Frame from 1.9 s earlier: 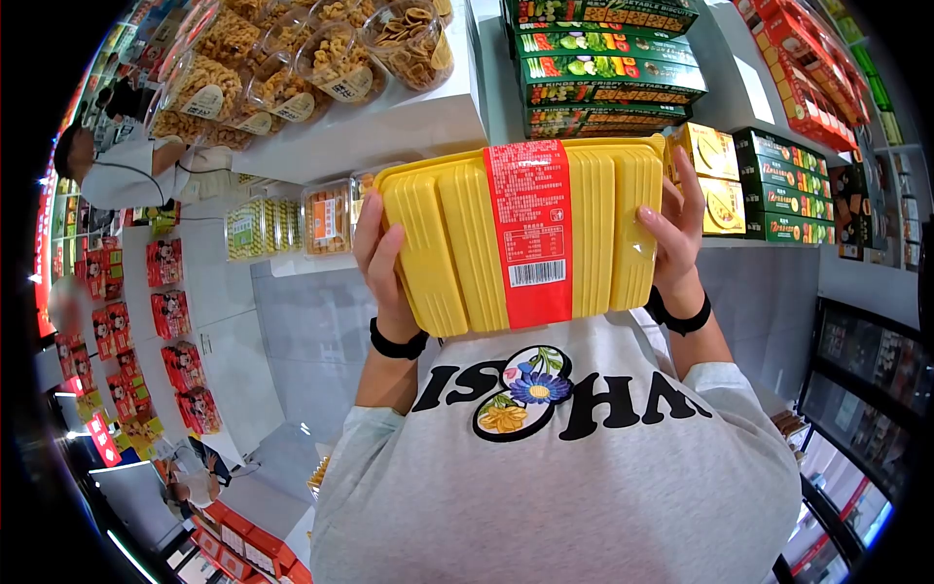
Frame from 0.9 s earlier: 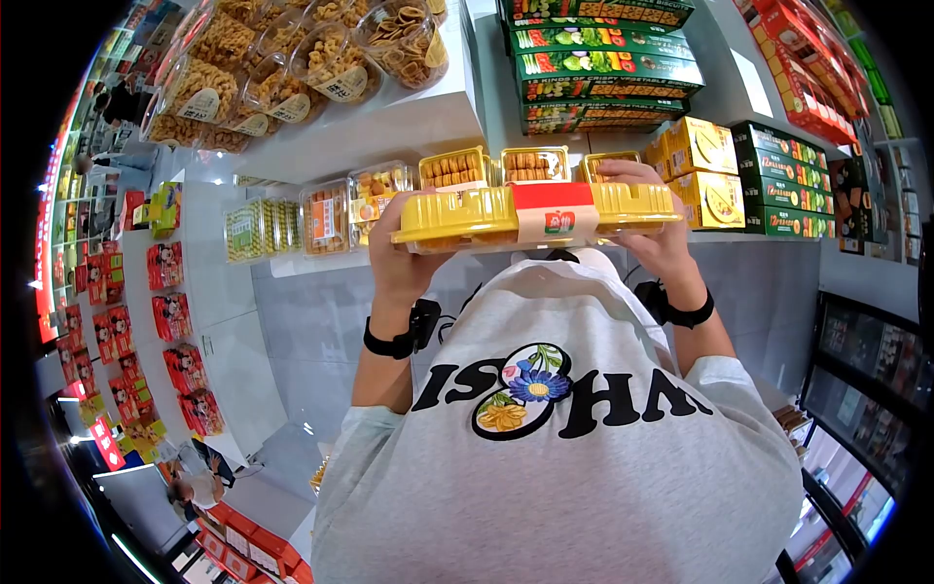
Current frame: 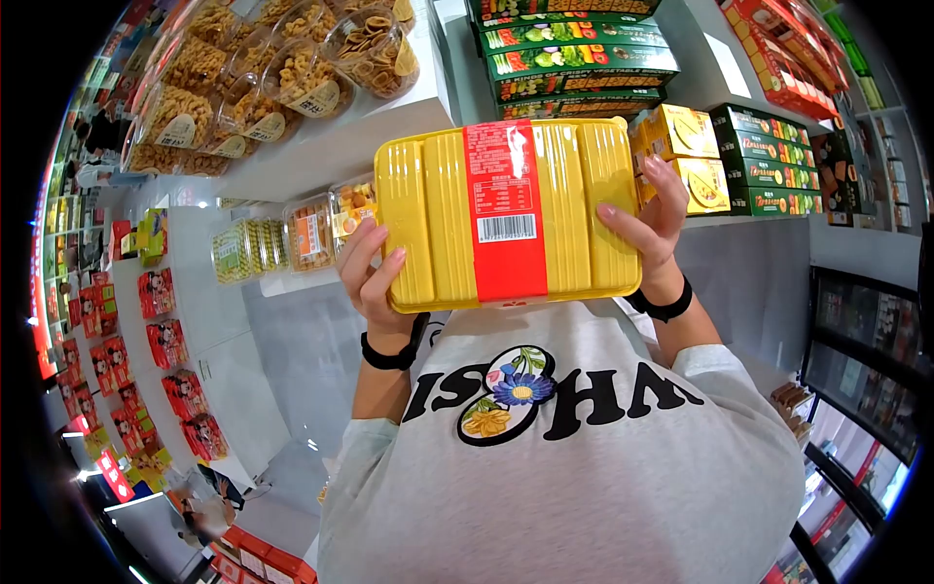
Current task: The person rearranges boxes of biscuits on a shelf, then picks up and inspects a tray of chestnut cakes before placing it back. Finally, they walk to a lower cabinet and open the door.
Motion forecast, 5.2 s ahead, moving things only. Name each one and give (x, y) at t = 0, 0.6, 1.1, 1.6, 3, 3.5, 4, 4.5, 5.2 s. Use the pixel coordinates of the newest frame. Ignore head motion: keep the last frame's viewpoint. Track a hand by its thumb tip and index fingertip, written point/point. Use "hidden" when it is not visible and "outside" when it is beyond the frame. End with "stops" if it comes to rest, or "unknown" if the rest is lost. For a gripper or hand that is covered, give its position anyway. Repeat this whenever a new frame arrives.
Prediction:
yellow tray of chestnut cakes: (506, 213) (497, 206) (495, 215) (492, 213) (717, 190) (777, 162) (769, 158) stops
left hand: (424, 251)/(400, 253) (428, 206)/(411, 173) (414, 200)/(417, 179) (412, 204)/(411, 182) (685, 172)/(659, 144) (702, 199)/(689, 184) (689, 197)/(680, 186) (613, 198)/(610, 189) (410, 250)/(417, 241)
right hand: (593, 211)/(600, 207) (562, 179)/(569, 131) (579, 170)/(553, 144) (571, 181)/(557, 143) (766, 187)/(751, 170) (803, 172)/(795, 166) (793, 164)/(788, 167) (756, 153)/(756, 137) (549, 199)/(562, 211)

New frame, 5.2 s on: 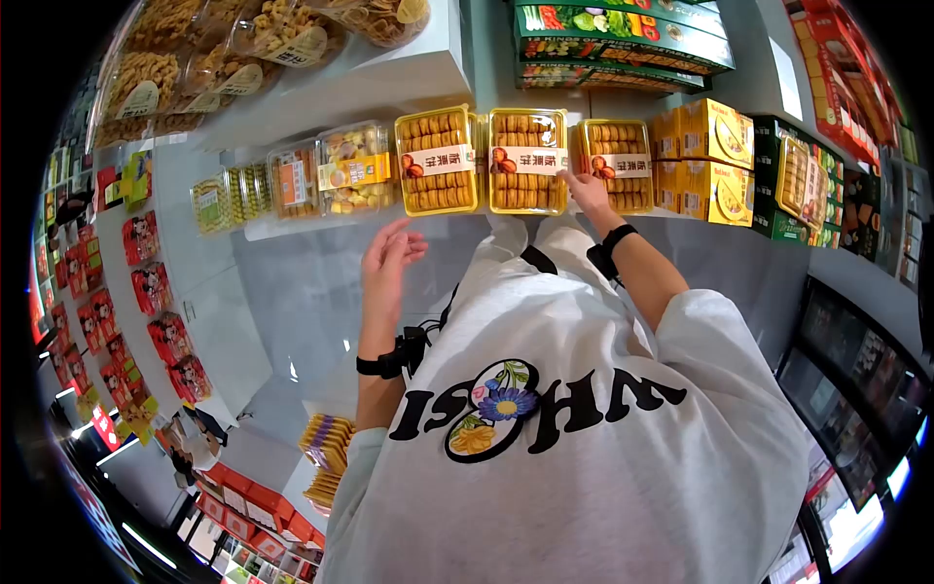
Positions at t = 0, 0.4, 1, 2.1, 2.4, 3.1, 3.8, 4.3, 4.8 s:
yellow tray of chestnut cakes: (617, 165) (617, 165) (618, 169) (670, 181) (740, 226) (776, 262) stops
right hand: (562, 173)/(573, 185) (637, 208)/(629, 221) (634, 200)/(632, 201) (729, 212)/(723, 193) (794, 243)/(787, 218) (830, 252)/(822, 247) (824, 257)/(815, 226) (829, 269)/(819, 238) (831, 271)/(820, 240)

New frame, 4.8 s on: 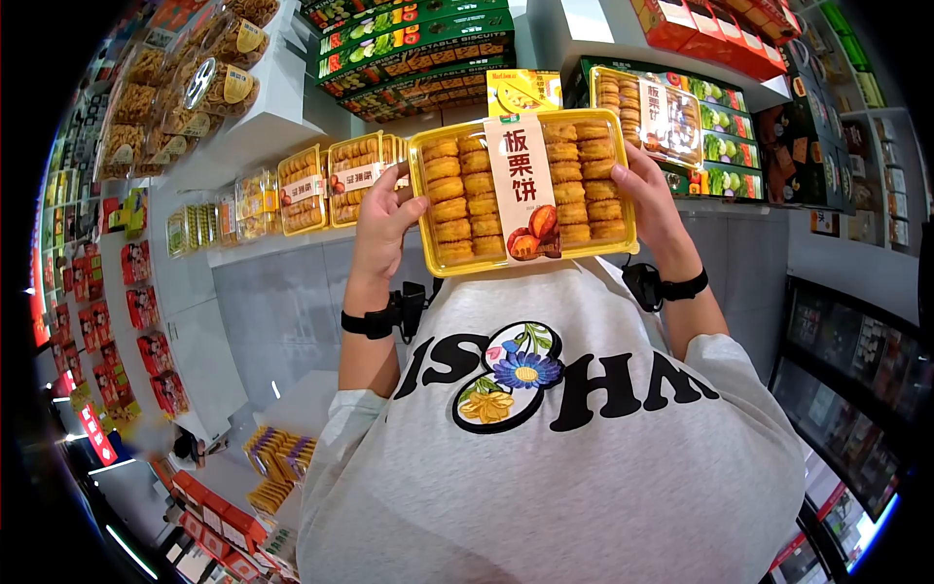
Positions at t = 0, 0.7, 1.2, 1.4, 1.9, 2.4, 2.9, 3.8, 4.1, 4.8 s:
yellow tray of chestnut cakes: (522, 191) (525, 182) (612, 127) (655, 107) (660, 109) stops
yellow tray of chestnut cakes: hidden hidden (450, 167) (450, 167) (450, 167) (450, 167) (450, 167) (447, 165) (451, 167) (430, 178)
left hand: (425, 197)/(421, 163) (433, 190)/(428, 163) (426, 179)/(439, 164) (421, 182)/(435, 166) (410, 191)/(425, 176) (396, 183)/(418, 172) (392, 174)/(409, 165) (424, 167)/(429, 177) (428, 172)/(436, 182) (391, 169)/(404, 179)
right hand: (612, 166)/(594, 138) (593, 174)/(589, 140) (670, 137)/(667, 120) (706, 121)/(699, 112) (704, 113)/(699, 112) (701, 103)/(724, 97) (471, 194)/(471, 160) (467, 200)/(467, 204) (466, 195)/(472, 194) (460, 201)/(466, 193)

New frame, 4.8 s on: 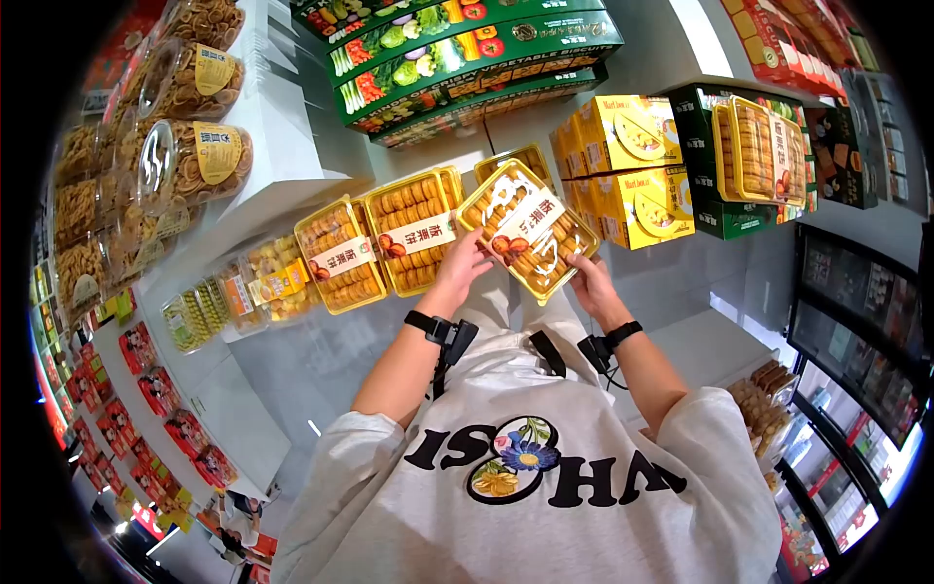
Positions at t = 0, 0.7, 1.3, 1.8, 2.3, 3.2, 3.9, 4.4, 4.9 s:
yellow tray of chestnut cakes: (527, 229) (510, 296) (675, 298) (796, 335) (820, 332) (815, 344) (810, 336) (771, 215) (786, 148)
left hand: (479, 227)/(490, 232) (403, 312)/(417, 284) (606, 344)/(591, 296) (757, 384)/(774, 389) (790, 399)/(801, 417) (763, 410)/(782, 434) (766, 384)/(783, 437) (759, 235)/(741, 218) (772, 151)/(763, 144)
right hand: (570, 256)/(568, 240) (618, 295)/(623, 268) (759, 304)/(769, 264) (825, 321)/(846, 304) (838, 315)/(859, 319) (844, 309)/(870, 317) (837, 302)/(862, 307) (822, 222)/(805, 210) (832, 171)/(819, 160)

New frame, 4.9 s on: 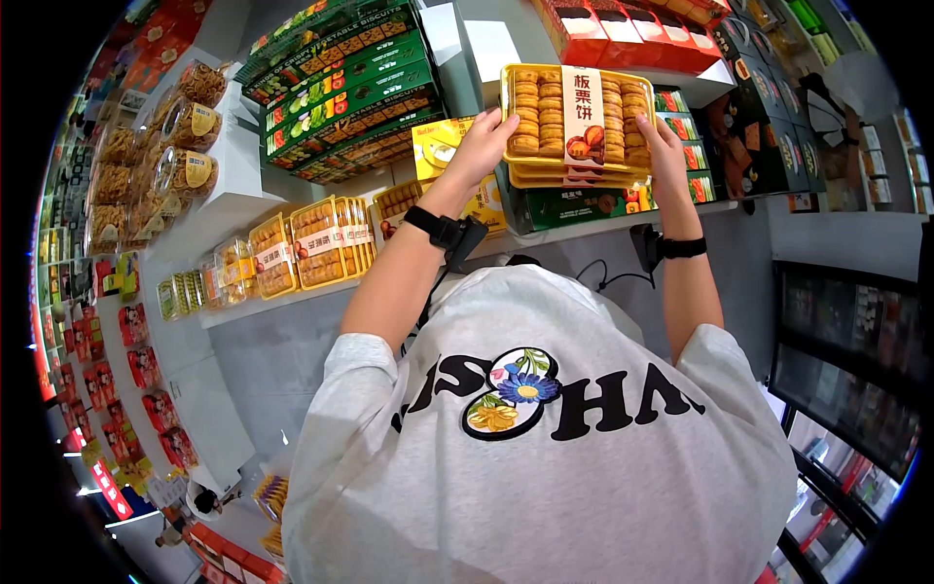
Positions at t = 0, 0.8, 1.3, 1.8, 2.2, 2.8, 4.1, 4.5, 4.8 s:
yellow tray of chestnut cakes: (578, 117) (579, 125) (579, 125) (578, 126) (579, 127) (577, 129) (330, 193) (351, 222) (385, 223)
left hand: (514, 116)/(523, 117) (515, 126)/(530, 118) (515, 134)/(525, 123) (516, 133)/(522, 125) (516, 137)/(521, 138) (514, 142)/(519, 146) (264, 186)/(288, 181) (325, 181)/(339, 182) (369, 181)/(375, 189)
right hand: (642, 117)/(633, 115) (637, 124)/(627, 122) (639, 127)/(630, 127) (639, 128)/(627, 126) (639, 128)/(630, 128) (646, 136)/(630, 136) (358, 215)/(389, 191) (360, 252)/(377, 240) (396, 258)/(409, 253)

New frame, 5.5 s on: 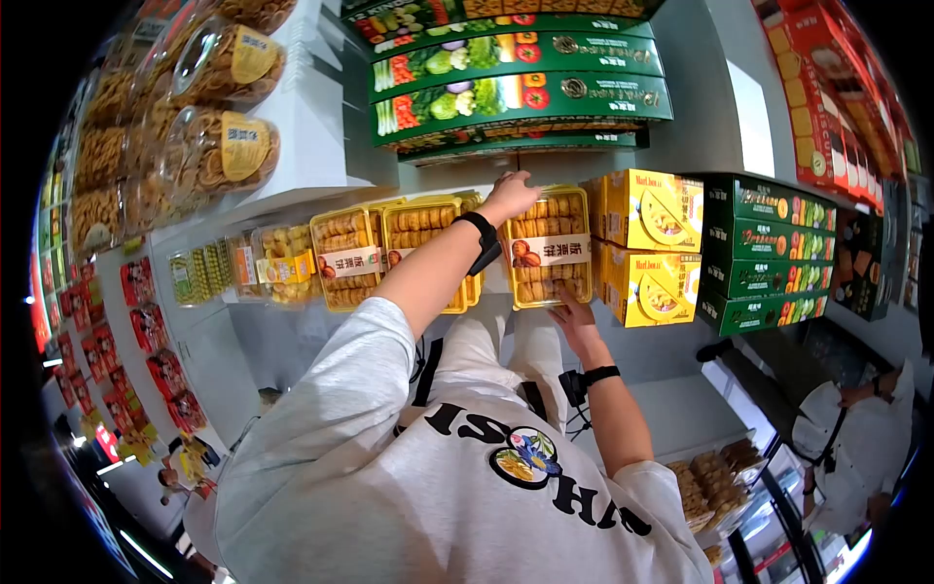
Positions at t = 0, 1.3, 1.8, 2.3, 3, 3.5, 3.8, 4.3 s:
yellow tray of chestnut cakes: (549, 247) (496, 249) (496, 249) hidden hidden hidden hidden hidden
left hand: (538, 189)/(525, 173) (286, 488)/(280, 481) (244, 468)/(241, 462) (179, 420)/(178, 415) (120, 322)/(120, 316) (104, 215)/(107, 210) (110, 159)/(114, 154) (133, 59)/(138, 54)
right hand: (563, 291)/(560, 284) (291, 436)/(272, 423) (232, 406)/(221, 393) (168, 368)/(163, 357) (128, 293)/(126, 280) (118, 191)/(121, 177) (120, 149)/(125, 135) (144, 60)/(154, 50)

